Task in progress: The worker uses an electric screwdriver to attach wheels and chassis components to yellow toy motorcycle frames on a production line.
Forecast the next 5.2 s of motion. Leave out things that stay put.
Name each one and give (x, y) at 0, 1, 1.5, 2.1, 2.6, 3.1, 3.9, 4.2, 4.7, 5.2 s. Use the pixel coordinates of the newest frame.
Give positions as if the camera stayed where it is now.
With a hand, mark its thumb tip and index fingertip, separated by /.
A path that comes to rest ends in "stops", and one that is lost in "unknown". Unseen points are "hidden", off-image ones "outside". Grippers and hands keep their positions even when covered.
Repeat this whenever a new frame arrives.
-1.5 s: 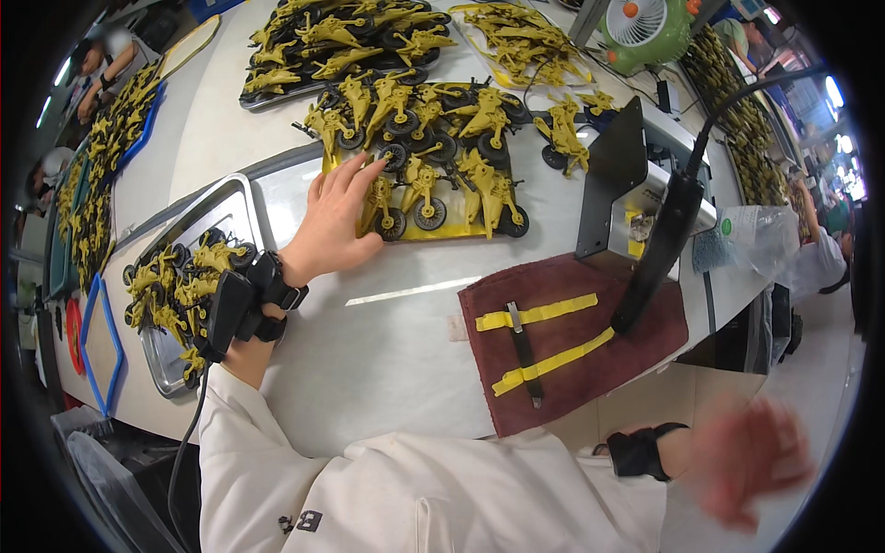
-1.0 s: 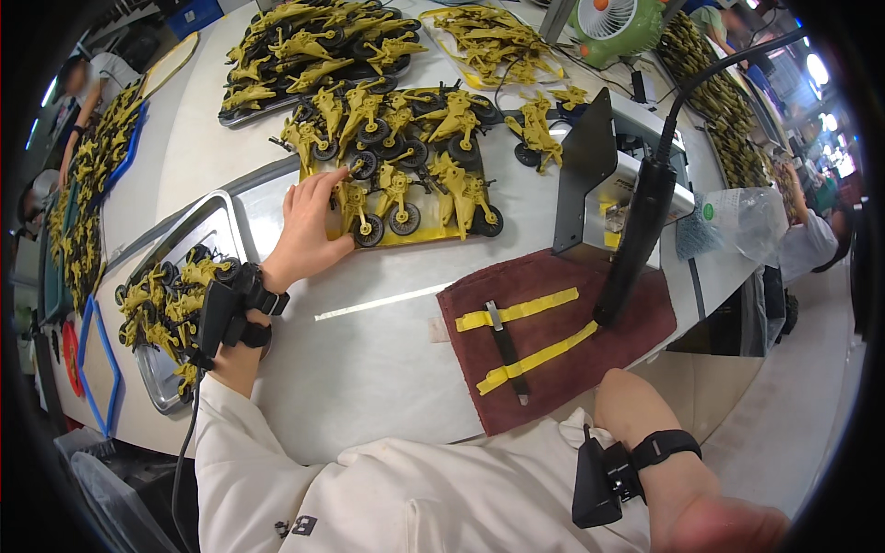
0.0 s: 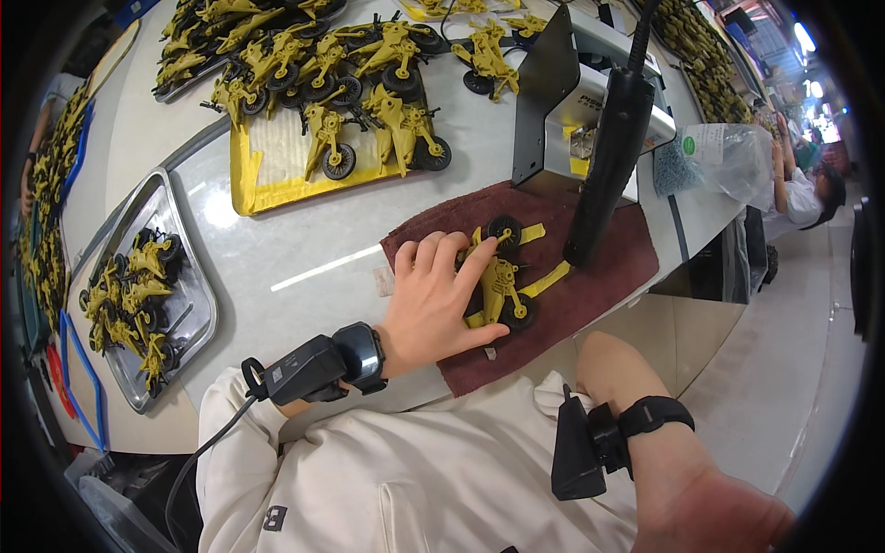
black electric screwdriver: (611, 166) (611, 166) (611, 166) (611, 166) (663, 225) (689, 261) (770, 177) (739, 212) (732, 145) (708, 252)
left hand: (498, 327)/(493, 242) (501, 329)/(487, 242) (502, 329)/(487, 243) (504, 339)/(496, 239) (497, 343)/(498, 245) (492, 341)/(492, 246) (495, 337)/(492, 242) (490, 337)/(489, 241) (489, 337)/(494, 240) (491, 330)/(490, 223)

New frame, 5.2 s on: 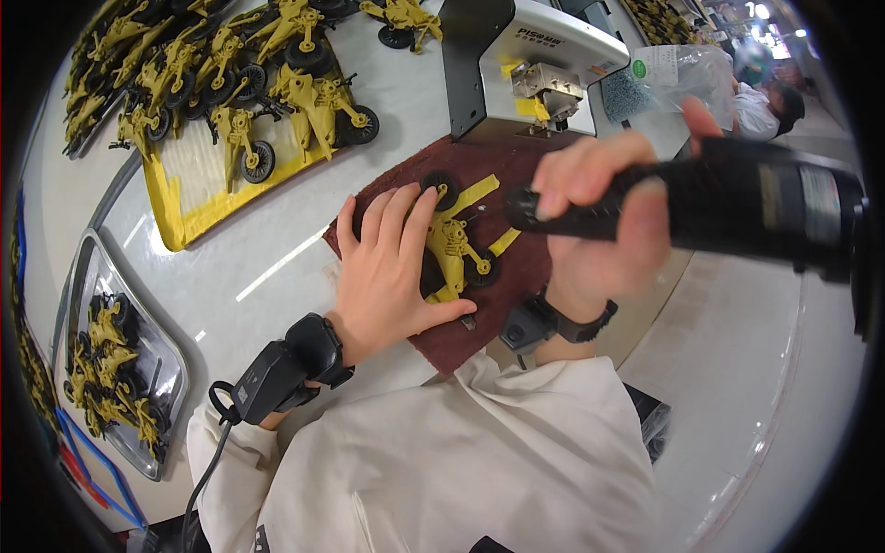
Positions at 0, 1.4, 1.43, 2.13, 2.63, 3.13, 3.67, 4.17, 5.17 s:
black electric screwdriver: (698, 200) (730, 112) (726, 101) (591, 218) (638, 238) (674, 171) (604, 211) (587, 219) (579, 245)
left hand: (463, 302)/(437, 191) (464, 312)/(437, 210) (464, 312)/(437, 210) (463, 307)/(433, 205) (459, 306)/(434, 210) (465, 306)/(433, 204) (465, 311)/(444, 202) unknown
right hand: (663, 193)/(690, 88) (732, 85)/(734, 57) (708, 70)/(724, 48) (533, 232)/(610, 124) (625, 218)/(688, 125) (641, 148)/(693, 86) (533, 217)/(618, 134) (606, 265)/(602, 186) (701, 330)/(605, 159)

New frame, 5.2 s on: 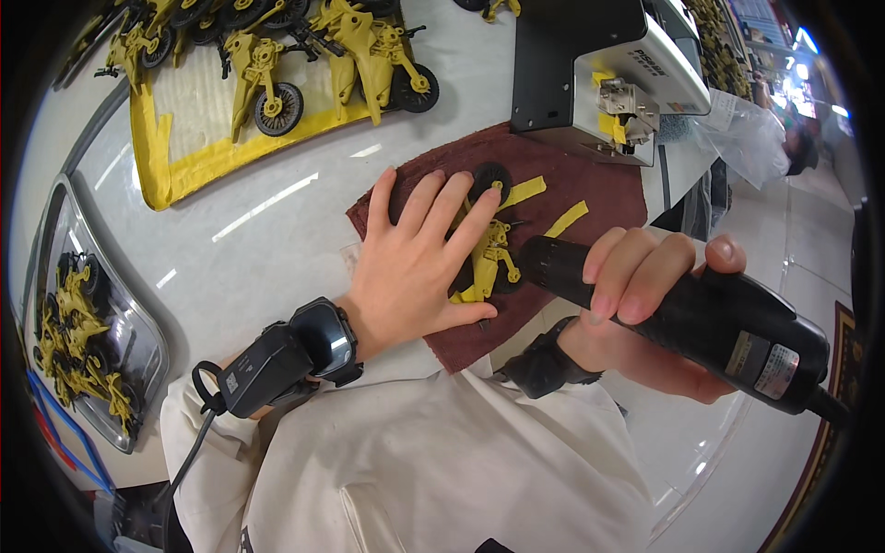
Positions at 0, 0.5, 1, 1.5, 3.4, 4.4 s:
black electric screwdriver: (678, 311) (680, 320) (684, 287) (687, 274) (668, 298) (665, 303)
right hand: (730, 395)/(723, 238) (722, 433)/(725, 273) (759, 375)/(725, 184) (760, 384)/(735, 206) (744, 384)/(738, 235) (739, 390)/(736, 238)

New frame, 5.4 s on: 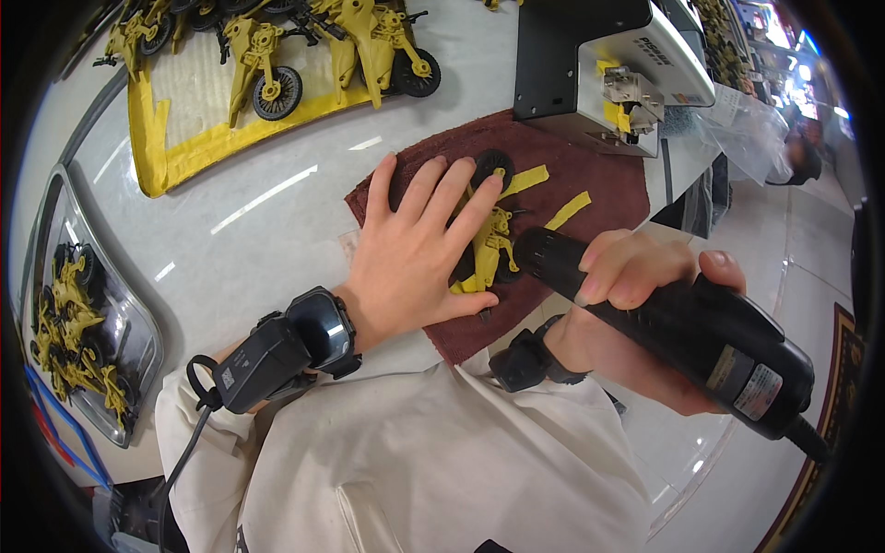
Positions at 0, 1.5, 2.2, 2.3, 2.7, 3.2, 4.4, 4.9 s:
black electric screwdriver: (666, 318) (696, 365) (683, 337) (683, 335) (700, 322) (712, 287) (754, 320) (742, 317)
right hand: (723, 421)/(731, 247) (673, 383)/(749, 301) (627, 315)/(711, 276) (631, 314)/(713, 272) (640, 316)/(698, 241) (630, 274)/(684, 217) (786, 325)/(811, 273) (727, 304)/(780, 234)

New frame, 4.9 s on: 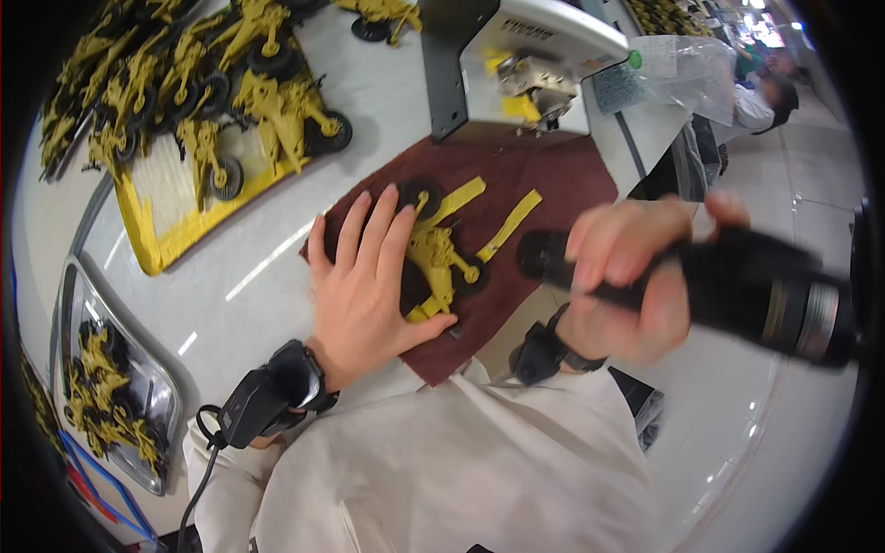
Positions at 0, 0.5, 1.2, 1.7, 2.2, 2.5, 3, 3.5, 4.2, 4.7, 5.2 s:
yellow toy motorcycle: (436, 257) (439, 258) (401, 302) hidden hidden hidden hidden hidden hidden hidden hidden
yellow toy motorcycle: (108, 147) (108, 147) (108, 147) (108, 147) (249, 322) (424, 280) (441, 257) (440, 256) (437, 257) (435, 258) (445, 260)
black electric screwdriver: (689, 285) (616, 372) (688, 353) (671, 284) (745, 266) (722, 108) (649, 293) (612, 267) (684, 234) (580, 281) (680, 264)
left hand: (442, 316)/(407, 207) (439, 314)/(412, 208) (388, 361)/(329, 246) (117, 203)/(53, 137) (254, 305)/(194, 187) (441, 338)/(421, 220) (447, 319)/(425, 209) (441, 315)/(414, 205) (444, 315)/(408, 201) (440, 313)/(409, 206) (448, 321)/(415, 211)
right hand: (657, 275)/(722, 169) (528, 388)/(641, 304) (715, 381)/(751, 299) (697, 287)/(707, 220) (759, 237)/(773, 187) (676, 59)/(706, 36) (618, 299)/(682, 196) (508, 261)/(591, 176) (694, 215)/(729, 109) (464, 278)/(536, 178) (692, 260)/(740, 176)

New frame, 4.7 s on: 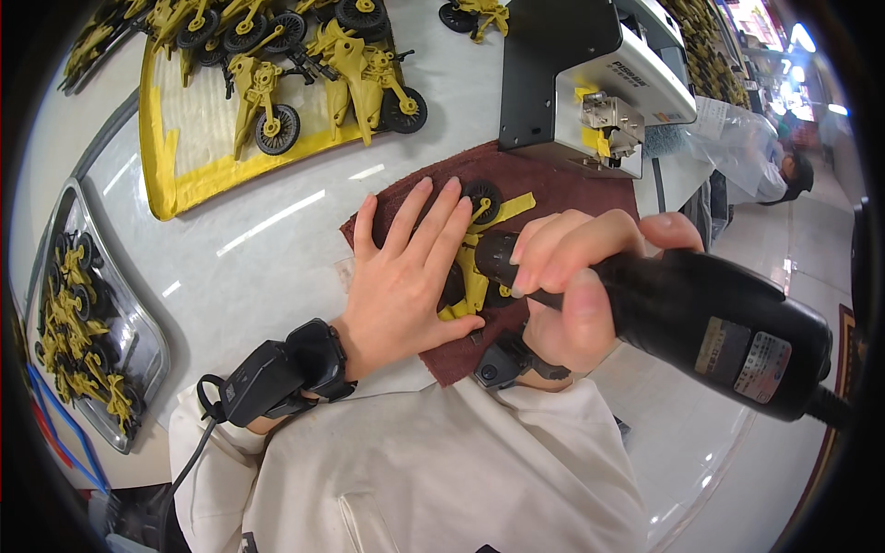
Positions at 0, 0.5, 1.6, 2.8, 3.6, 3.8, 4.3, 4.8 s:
black electric screwdriver: (657, 311) (721, 311) (686, 235) (753, 206) (666, 376) (664, 363) (657, 366) (652, 361)
right hand: (549, 289)/(639, 216) (732, 310)/(776, 252) (633, 193)/(678, 131) (741, 154)/(774, 133) (627, 361)/(712, 314) (632, 355)/(710, 303) (632, 356)/(706, 311) (590, 343)/(674, 308)

